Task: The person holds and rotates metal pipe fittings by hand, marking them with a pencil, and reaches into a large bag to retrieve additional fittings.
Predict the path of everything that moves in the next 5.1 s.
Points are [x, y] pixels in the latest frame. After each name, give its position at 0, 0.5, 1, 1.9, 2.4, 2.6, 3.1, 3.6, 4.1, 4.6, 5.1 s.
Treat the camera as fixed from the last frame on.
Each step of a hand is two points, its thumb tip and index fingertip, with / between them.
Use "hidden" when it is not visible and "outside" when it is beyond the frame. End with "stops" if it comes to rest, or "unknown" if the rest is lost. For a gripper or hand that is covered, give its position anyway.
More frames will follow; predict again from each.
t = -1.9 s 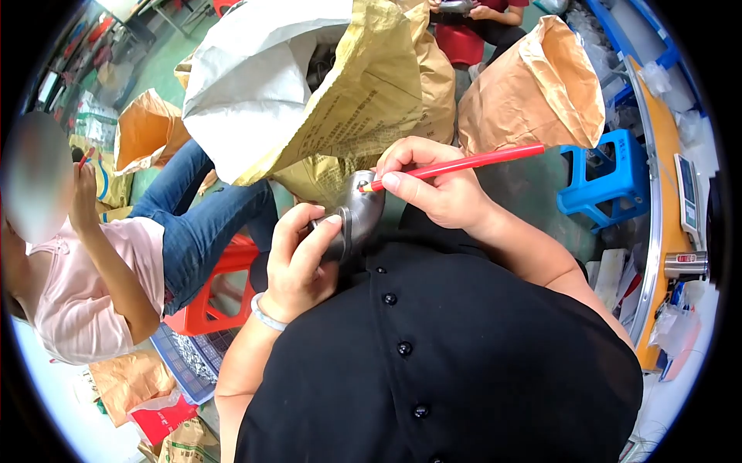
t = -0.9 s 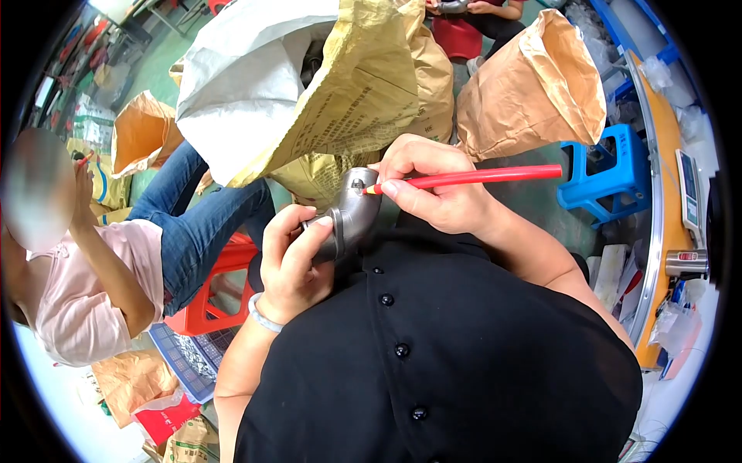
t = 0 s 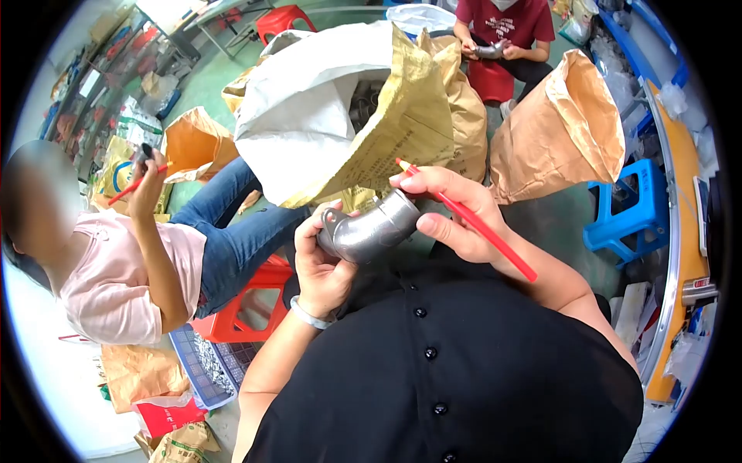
red pencil: [470, 216] [461, 229] [454, 230] [444, 229] [426, 227] [426, 228] [442, 231] [462, 217] [455, 213] [475, 208] [486, 212]
metal elbow pipe fitting: [368, 233] [367, 242] [362, 246] [353, 247] [342, 249] [344, 249] [351, 248] [371, 259] [393, 262] [405, 259] hidden
left hand: [360, 253]/[329, 217] [350, 265]/[326, 218] [358, 270]/[332, 216] [346, 275]/[327, 220] [337, 275]/[316, 223] [336, 278]/[317, 227] [313, 269]/[324, 220] [349, 276]/[344, 221] [370, 282]/[362, 216] [383, 278]/[376, 211] unknown
right hand: [420, 224]/[405, 185] [412, 240]/[400, 207] [405, 233]/[394, 206] [395, 233]/[385, 208] [379, 233]/[370, 208] [379, 235]/[369, 210] [390, 238]/[381, 214] [415, 210]/[393, 191] [393, 231]/[398, 236] [412, 225]/[418, 229] [423, 223]/[427, 224]

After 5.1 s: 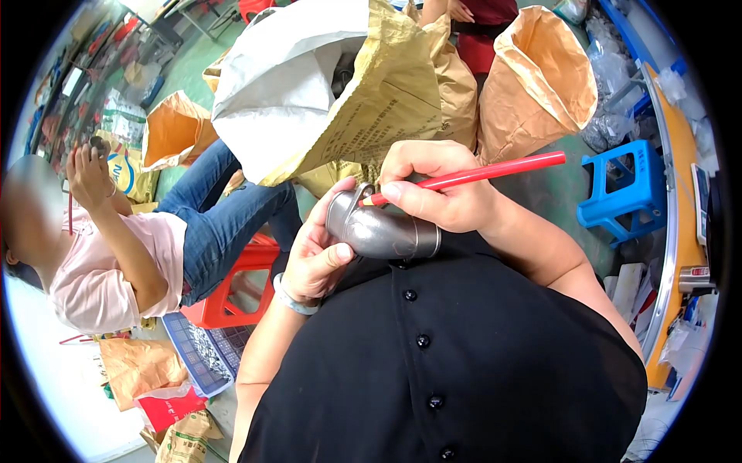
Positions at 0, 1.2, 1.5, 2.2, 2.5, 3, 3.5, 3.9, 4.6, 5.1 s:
red pencil: [464, 177] [476, 170] [442, 189] [427, 191] [426, 186] [429, 179] [440, 175] [435, 165] [439, 189] [425, 171]
metal elbow pipe fitting: hidden [359, 223] [338, 217] [324, 214] [324, 211] [327, 213] [340, 217] [346, 219] [321, 220] [355, 211]
right hand: [390, 190]/[397, 192] [426, 163]/[395, 150] [388, 215]/[368, 160] [375, 217]/[350, 158] [374, 211]/[351, 153] [375, 206]/[352, 151] [388, 207]/[356, 143] [391, 206]/[357, 142] [368, 222]/[346, 148] [391, 193]/[365, 148]

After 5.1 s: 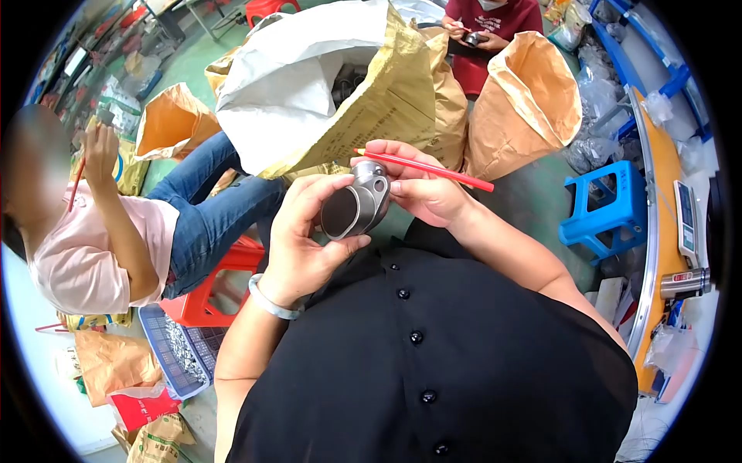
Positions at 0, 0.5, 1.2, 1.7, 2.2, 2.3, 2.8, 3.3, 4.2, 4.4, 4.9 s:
red pencil: [425, 168] [430, 165] [441, 161] [440, 160] [436, 162] [436, 163] [442, 163] [450, 182] [442, 210] [444, 201] [450, 177]
metal elbow pipe fitting: [361, 198] [361, 198] [364, 196] [337, 184] [339, 183] [338, 182] [344, 182] [341, 190] [335, 202] [338, 198] [348, 189]
left hand: [365, 245]/[352, 178] [359, 241]/[339, 179] [354, 247]/[323, 191] [319, 218]/[302, 170] [305, 202]/[317, 180] [302, 198]/[319, 182] [291, 193]/[339, 207] [290, 189]/[346, 209] [282, 185]/[341, 192] [288, 185]/[343, 201] [301, 193]/[356, 228]
right hand: [394, 184]/[371, 144] [396, 180]/[374, 143] [404, 171]/[379, 134] [395, 166]/[376, 134] [393, 166]/[375, 135] [393, 164]/[376, 136] [395, 158]/[378, 147] [390, 176]/[379, 153] [383, 216]/[371, 168] [382, 198]/[371, 157] [392, 161]/[382, 156]

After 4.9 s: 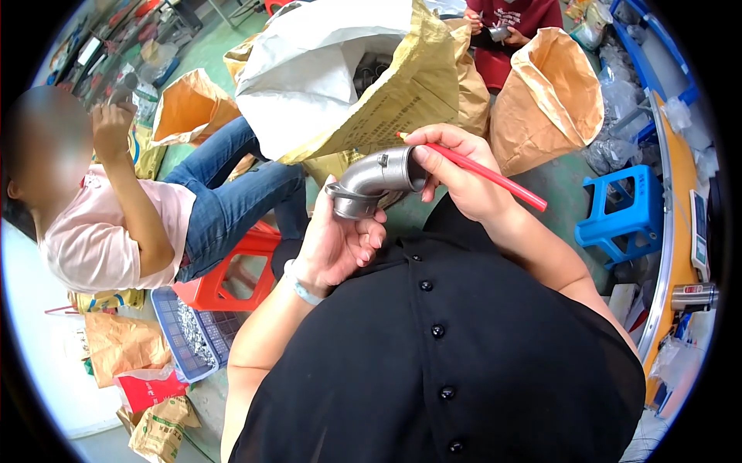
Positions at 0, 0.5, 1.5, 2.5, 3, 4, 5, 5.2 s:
red pencil: [475, 168] [480, 160] [479, 147] [472, 155] [459, 150] [532, 166] [523, 125] [519, 124]
metal elbow pipe fitting: [371, 176] [379, 171] [407, 172] [411, 185] [402, 185] [228, 161] [226, 159] [203, 127]
left hand: [323, 178]/[378, 216] [327, 180]/[387, 226] [384, 211]/[400, 216] [405, 216]/[404, 201] [408, 228]/[393, 193] [246, 177]/[236, 173] [236, 156]/[228, 155] [210, 149]/[208, 142]
right hand: [418, 149]/[407, 143] [423, 143]/[412, 140] [449, 121]/[417, 127] [432, 130]/[405, 129] [423, 130]/[390, 120] [509, 140]/[487, 126] [519, 102]/[480, 102] [514, 102]/[477, 104]

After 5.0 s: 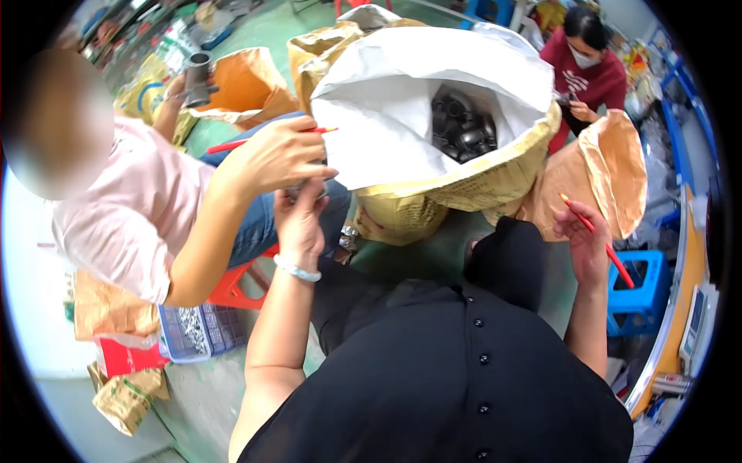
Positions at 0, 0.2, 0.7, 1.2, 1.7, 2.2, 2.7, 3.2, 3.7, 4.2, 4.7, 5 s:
red pencil: [601, 240] [597, 237] [599, 237] [607, 243] [612, 250] [625, 250] [560, 201] [558, 188] [557, 184] [549, 208] [546, 227] [552, 225]
metal elbow pipe fitting: [300, 176] [284, 131] hidden hidden hidden hidden hidden hidden hidden hidden hidden hidden
metal elbow pipe fitting: hidden hidden hidden hidden [449, 144] [444, 103] [449, 192] [461, 200] [451, 197] [454, 211] [454, 224] [459, 226]
left hand: [316, 178]/[302, 170] [288, 162]/[284, 150] [439, 134]/[435, 128] [434, 158]/[430, 152] [444, 149]/[445, 137] [414, 85]/[426, 85] [385, 175]/[416, 158] [427, 226]/[421, 167] [417, 224]/[387, 153] [422, 242]/[420, 180] [426, 255]/[427, 186] [427, 251]/[435, 195]
right hand: [605, 221]/[571, 203] [601, 218]/[568, 204] [599, 219]/[575, 209] [608, 231]/[590, 224] [612, 236]/[596, 226] [623, 232]/[600, 209] [507, 177]/[511, 145] [514, 186]/[504, 137] [510, 191]/[512, 143] [496, 213]/[505, 164] [493, 223]/[510, 189] [499, 209]/[506, 181]

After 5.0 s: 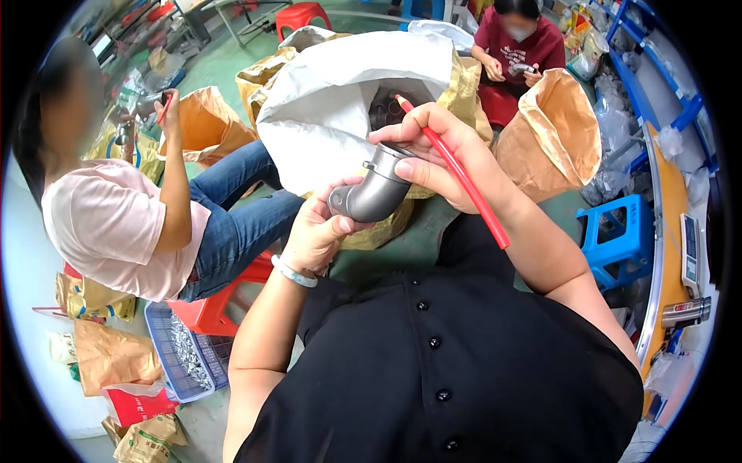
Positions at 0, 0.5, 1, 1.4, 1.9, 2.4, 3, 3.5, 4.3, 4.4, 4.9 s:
red pencil: [457, 168] [465, 161] [484, 173] [471, 189] [469, 192] [478, 186] [478, 189] [494, 183] [484, 190] [485, 191] [488, 217]
metal elbow pipe fitting: [374, 193] [379, 191] [379, 220] [387, 229] [392, 234] [393, 235] [390, 231] [376, 216] [383, 216] [382, 214] [368, 214]
left hand: [352, 221]/[359, 177] [343, 209]/[365, 184] [325, 173]/[360, 180] [336, 176]/[374, 180] [344, 179]/[377, 190] [341, 178]/[378, 187] [336, 176]/[373, 175] [317, 186]/[347, 179] [335, 227]/[341, 191] [325, 217]/[341, 189] [301, 195]/[352, 184]
right hand: [398, 166]/[402, 143] [409, 158]/[413, 138] [470, 159]/[412, 152] [397, 215]/[393, 206] [394, 217]/[389, 208] [400, 211]/[399, 200] [405, 201]/[399, 190] [434, 166]/[420, 147] [423, 192]/[407, 157] [424, 190]/[409, 158] [411, 214]/[406, 160]

